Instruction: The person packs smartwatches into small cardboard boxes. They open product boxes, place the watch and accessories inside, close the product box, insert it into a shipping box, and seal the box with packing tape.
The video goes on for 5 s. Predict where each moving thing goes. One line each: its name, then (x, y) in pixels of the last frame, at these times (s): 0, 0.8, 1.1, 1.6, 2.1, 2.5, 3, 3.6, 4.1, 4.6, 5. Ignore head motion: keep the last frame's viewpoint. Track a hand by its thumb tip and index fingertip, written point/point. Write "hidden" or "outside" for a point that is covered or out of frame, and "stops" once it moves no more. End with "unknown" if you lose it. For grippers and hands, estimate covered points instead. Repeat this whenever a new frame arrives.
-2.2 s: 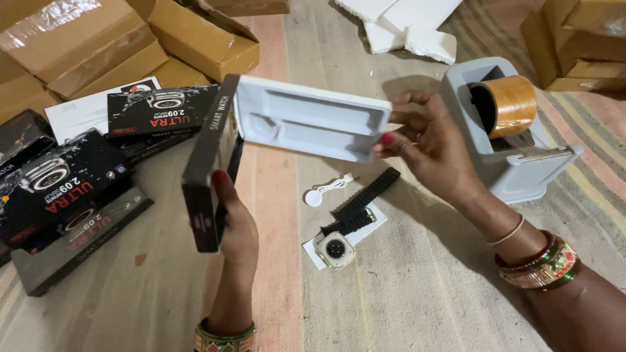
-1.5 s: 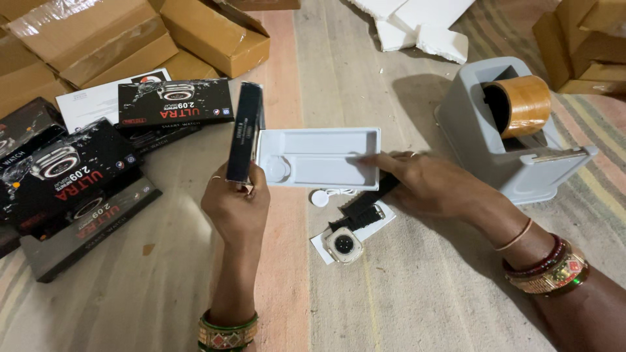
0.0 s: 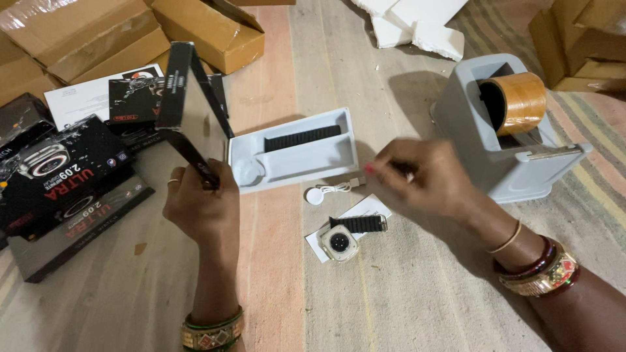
black ULTRA smartwatch box with white tray: (245, 152) (274, 162) (287, 168) (290, 165) (287, 161) (293, 162) (305, 168) (300, 168) (295, 166) stops
black watch strap with buckle: (359, 224) (359, 224) (359, 224) (359, 224) (361, 220) (381, 208) (364, 163) (352, 171) stops
white charging cable: (331, 191) (386, 136) (380, 143) (355, 154) (355, 185) stops
silver smartwatch body: (339, 242) (339, 242) (339, 242) (339, 242) (339, 242) (339, 242) (339, 242) (339, 242) (362, 242) (356, 241) (367, 252)
left hand: (208, 161)/(214, 178) (240, 166)/(238, 157) (258, 167)/(259, 162) (261, 166)/(260, 151) (250, 165)/(251, 160) (260, 165)/(261, 160) (278, 171)/(275, 156) (270, 170)/(270, 169) (266, 169)/(266, 166) stops
right hand: (377, 164)/(373, 163) (414, 143)/(412, 132) (405, 151)/(405, 141) (385, 162)/(385, 157) (370, 231)/(368, 220) (398, 212)/(392, 205) (386, 162)/(377, 156) (359, 202)/(349, 197) (367, 250)/(343, 229) (356, 254)/(340, 234) (365, 264)/(340, 228)

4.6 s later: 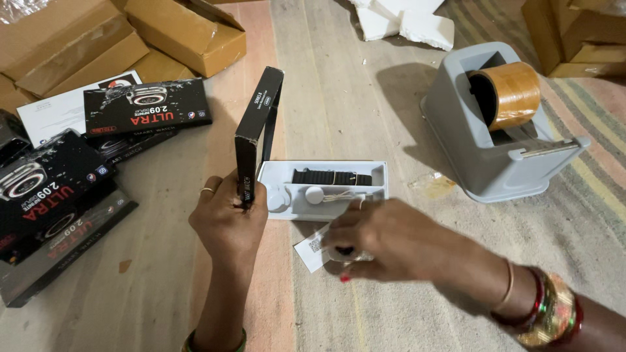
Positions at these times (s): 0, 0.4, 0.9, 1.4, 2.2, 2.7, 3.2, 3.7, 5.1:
black ULTRA smartwatch box with white tray: (277, 174) (275, 173) (284, 175) (285, 173) (304, 193) (305, 180) (302, 182) (263, 173) (277, 179)
silver smartwatch body: (344, 250) (357, 262) (425, 137) (443, 134) (340, 188) (316, 212) (312, 214) (275, 200) (275, 200)
left hand: (247, 181)/(245, 175) (247, 180)/(245, 177) (253, 181)/(251, 170) (253, 182)/(252, 183) (281, 191)/(274, 180) (294, 194)/(281, 182) (287, 193)/(278, 188) (237, 176)/(236, 176) (247, 180)/(243, 176)
right hand: (343, 268)/(325, 247) (353, 278)/(326, 240) (444, 85)/(386, 116) (502, 74)/(394, 86) (350, 196)/(341, 172) (318, 201)/(308, 193) (314, 224)/(293, 206) (325, 215)/(320, 214) (369, 168)/(372, 149)

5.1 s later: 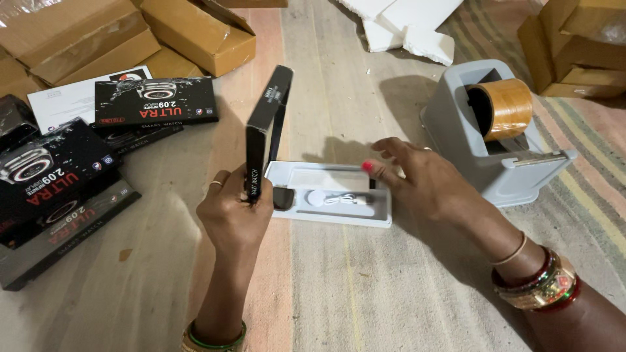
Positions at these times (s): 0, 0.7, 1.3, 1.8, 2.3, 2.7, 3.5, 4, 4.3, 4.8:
black ULTRA smartwatch box with white tray: (284, 174) (334, 195) (333, 194) (331, 197) (334, 190) (377, 115) (414, 47) (459, 11) (451, 3) (357, 146)
small brown cardboard shipping box: (200, 32) (200, 32) (200, 32) (200, 32) (200, 32) (207, 24) (258, 84) (350, 159) (365, 158) (401, 220)
left hand: (255, 174)/(251, 169) (331, 212)/(315, 184) (279, 186)/(269, 179) (326, 216)/(285, 167) (290, 164)/(269, 147) (261, 70)/(245, 52) (223, 73)/(225, 80) (305, 126)/(288, 135) (381, 177)/(365, 129) (405, 219)/(392, 174)
right hand: (372, 166)/(374, 150) (393, 173)/(400, 167) (387, 185)/(387, 175) (383, 190)/(382, 171) (377, 195)/(383, 182) (412, 124)/(407, 125) (448, 97)/(455, 88) (521, 74)/(538, 50) (524, 63)/(530, 40) (467, 93)/(447, 87)

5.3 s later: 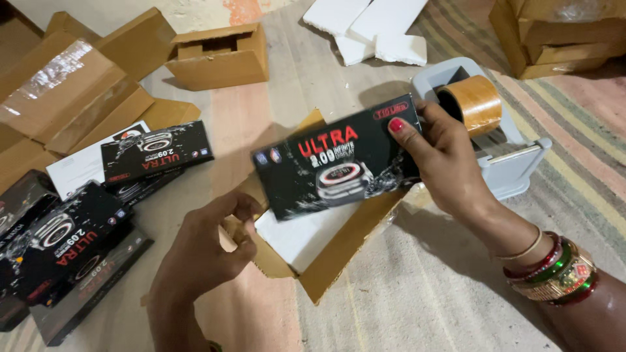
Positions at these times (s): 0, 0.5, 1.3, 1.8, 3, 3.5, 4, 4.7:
black ULTRA smartwatch box with white tray: (337, 158) (304, 187) (315, 178) (325, 188) hidden hidden hidden hidden
small brown cardboard shipping box: (318, 230) (301, 229) (312, 218) (307, 190) (310, 201) stops
left hand: (249, 241)/(258, 208) (296, 243)/(273, 168) (320, 223)/(271, 156) (329, 226)/(292, 204) (288, 203)/(286, 215) (298, 226)/(283, 192) (289, 213)/(287, 197) (284, 206)/(281, 193)
right hand: (395, 126)/(389, 113) (315, 138)/(329, 118) (353, 168)/(350, 120) (356, 144)/(342, 119) (358, 179)/(332, 136) (352, 195)/(326, 138) (349, 161)/(337, 157) (351, 176)/(326, 145)

